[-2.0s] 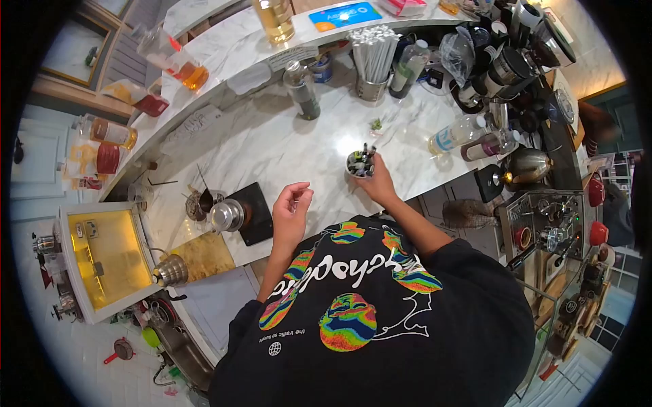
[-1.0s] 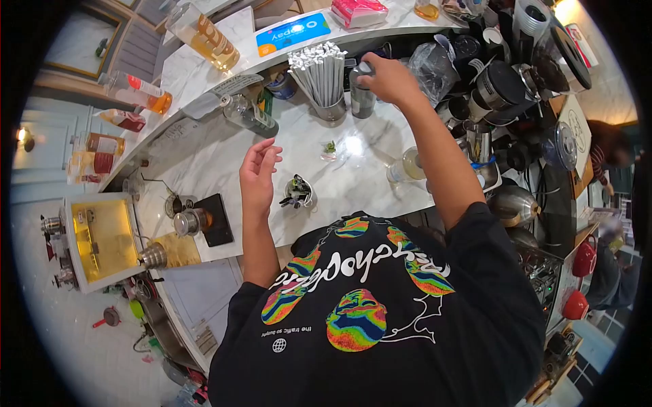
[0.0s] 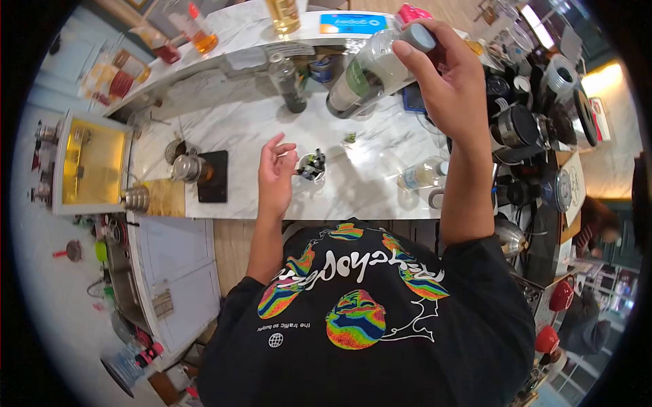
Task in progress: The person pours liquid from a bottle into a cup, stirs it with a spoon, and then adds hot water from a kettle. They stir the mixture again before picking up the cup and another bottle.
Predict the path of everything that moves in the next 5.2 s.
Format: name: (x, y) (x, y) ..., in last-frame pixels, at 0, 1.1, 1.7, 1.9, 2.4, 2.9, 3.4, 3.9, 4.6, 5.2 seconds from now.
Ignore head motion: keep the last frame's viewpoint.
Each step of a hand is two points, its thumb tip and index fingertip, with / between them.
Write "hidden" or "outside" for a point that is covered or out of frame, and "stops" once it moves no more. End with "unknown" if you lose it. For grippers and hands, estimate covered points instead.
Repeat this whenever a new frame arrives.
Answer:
green-label bottle with pale blue cap: (371, 73) (158, 233) (146, 192) (147, 172) (134, 143) (142, 125) (132, 149) (128, 152) (128, 162) (127, 164)
small clear glass: hidden (135, 132) (135, 132) (135, 132) (135, 132) (133, 130) (136, 138) (129, 161) hidden hidden
clear plastic cup with dark logo: hidden (140, 124) (140, 124) (140, 124) (140, 124) (140, 124) (140, 124) (140, 124) (140, 121) (133, 146)
left hand: (291, 150)/(286, 136) (144, 262)/(149, 252) (130, 213)/(139, 207) (127, 193)/(138, 189) (116, 150)/(117, 146) (122, 140)/(123, 133) (125, 143)/(128, 140) (121, 169)/(123, 166) (136, 124)/(131, 113) (128, 155)/(125, 135)
right hand: (397, 45)/(402, 29) (114, 249)/(109, 236) (101, 196)/(101, 182) (103, 176)/(102, 165) (111, 144)/(114, 136) (121, 126)/(126, 117) (112, 143)/(115, 137) (110, 152)/(112, 145) (112, 161)/(114, 153) (114, 164)/(116, 156)

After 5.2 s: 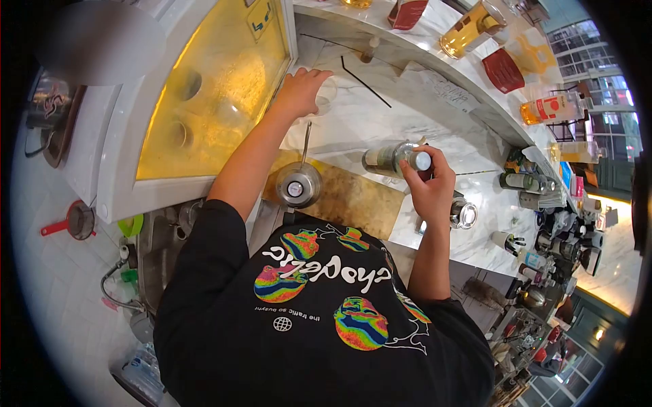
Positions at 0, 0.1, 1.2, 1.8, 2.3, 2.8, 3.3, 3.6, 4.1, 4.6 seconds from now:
green-label bottle with pale blue cap: (391, 160) (386, 156) (391, 152) (355, 73) (317, 61) (311, 55) stops
clear plastic cup with dark logo: (324, 96) (319, 100) (324, 104) (319, 103) stops
left hand: (314, 107)/(328, 73) (307, 111)/(325, 77) (321, 108)/(329, 92) (286, 157)/(281, 140) (274, 187)/(267, 169) (267, 184)/(261, 167) (273, 159)/(266, 142) (281, 134)/(273, 117) (279, 123)/(281, 117) (281, 134)/(275, 117)
right hand: (403, 160)/(414, 150) (398, 159)/(410, 147) (405, 148)/(416, 138) (355, 49)/(373, 43) (313, 31)/(329, 23) (306, 30)/(314, 17) (308, 21)/(324, 12) (326, 83)/(338, 74) (331, 101)/(333, 99) (329, 94)/(339, 100)

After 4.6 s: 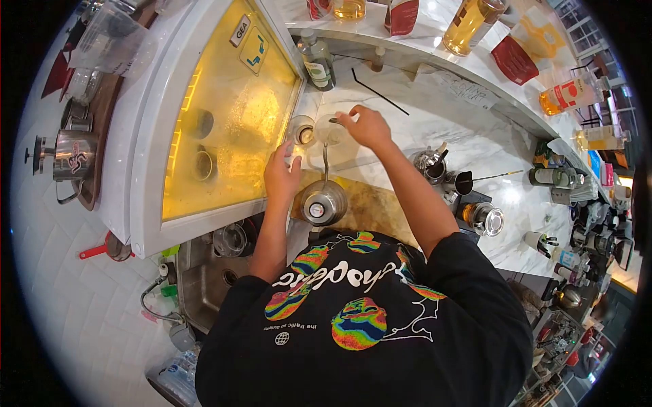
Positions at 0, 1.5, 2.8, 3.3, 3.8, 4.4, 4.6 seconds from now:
steel gooseneck kettle: (323, 202) (323, 203) (325, 203) (335, 209) stops
bent black straw: (379, 95) (362, 138) (361, 145) stops
left hand: (299, 157)/(292, 141) (322, 242)/(313, 228) (303, 236)/(295, 232) (302, 217)/(296, 213) (306, 215)/(302, 203) (304, 145)/(302, 140) (301, 147)/(300, 144)
right hand: (340, 113)/(353, 116) (372, 146)/(380, 143) (357, 165)/(356, 175) (386, 206)/(381, 209) (389, 206)/(387, 210) (333, 145)/(337, 126) (332, 152)/(339, 143)

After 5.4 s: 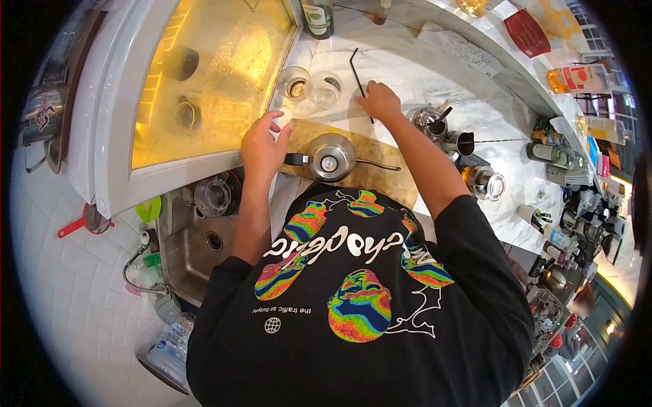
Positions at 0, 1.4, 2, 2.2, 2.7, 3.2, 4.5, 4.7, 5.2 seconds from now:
bent black straw: (360, 83) (355, 98) (367, 106) stops
left hand: (292, 125)/(281, 115) (287, 144)/(280, 132) (274, 147)/(265, 137) (272, 149)/(263, 140) (270, 150)/(262, 140) (274, 149)/(267, 137) (392, 253)/(390, 244) (416, 261)/(416, 252) (479, 257)/(484, 247)
right hand: (356, 95)/(370, 84) (365, 104)/(367, 102) outside outside outside (353, 46)/(357, 30) (492, 273)/(497, 261) (494, 276)/(499, 265) (519, 261)/(522, 252)

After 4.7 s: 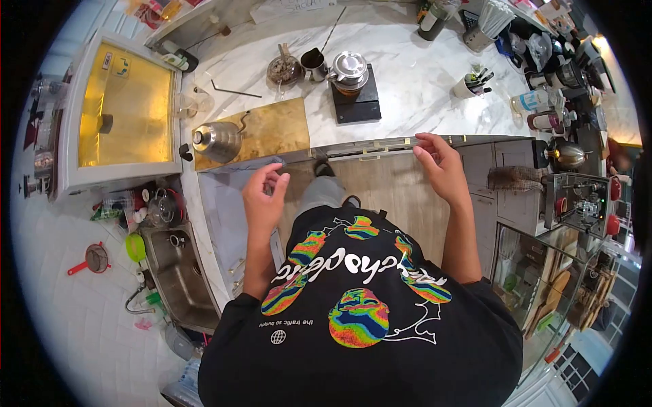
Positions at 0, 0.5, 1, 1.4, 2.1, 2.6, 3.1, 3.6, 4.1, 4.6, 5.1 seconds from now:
green-label bottle with silver cap marked S: (436, 18) (436, 18) (436, 18) (436, 18) (435, 16) (441, 23) (441, 50) (425, 87) (324, 143) (263, 141) (205, 89)
left hand: (283, 173)/(277, 164) (366, 134)/(364, 121) (411, 106)/(409, 95) (442, 78)/(436, 72) (443, 69)/(437, 66) (434, 69)/(429, 67) (424, 56)/(432, 62) (396, 111)/(405, 114) (285, 189)/(295, 195) (233, 199)/(239, 201) (183, 153)/(187, 150)
right hand: (415, 148)/(417, 134) (438, 111)/(439, 102) (466, 74)/(465, 68) (488, 20)/(485, 15) outside (463, 3)/outside (500, 17)/(495, 7) (492, 45)/(486, 29) (319, 128)/(310, 90) (190, 136)/(194, 104) (123, 65)/(133, 46)

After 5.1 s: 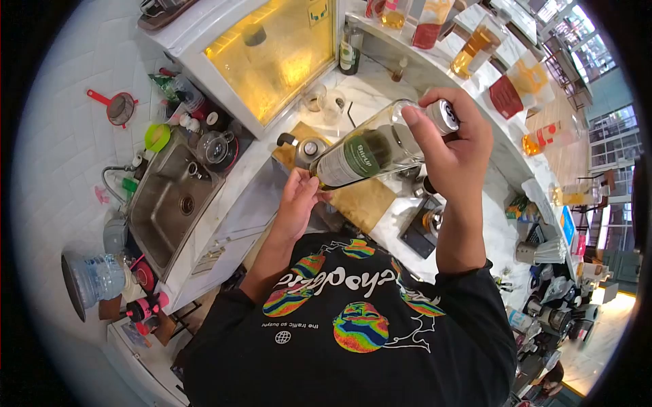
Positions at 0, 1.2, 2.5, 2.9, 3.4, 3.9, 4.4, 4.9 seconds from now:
green-label bottle with silver cap marked S: (375, 150) (341, 46) (333, 59) (337, 60) stops
left hand: (311, 175)/(314, 173) (223, 119)/(237, 115) (227, 117)/(236, 115) (230, 118)/(239, 115) (239, 121)/(248, 118) (293, 138)/(301, 134) (392, 195)/(397, 191) (419, 213)/(419, 209)
right hand: (403, 109)/(423, 103) (335, 18)/(348, 13) (329, 31)/(338, 28) (331, 33)/(340, 28) (352, 40)/(365, 30) (436, 114)/(446, 110) (459, 233)/(469, 212) (448, 234)/(458, 211)

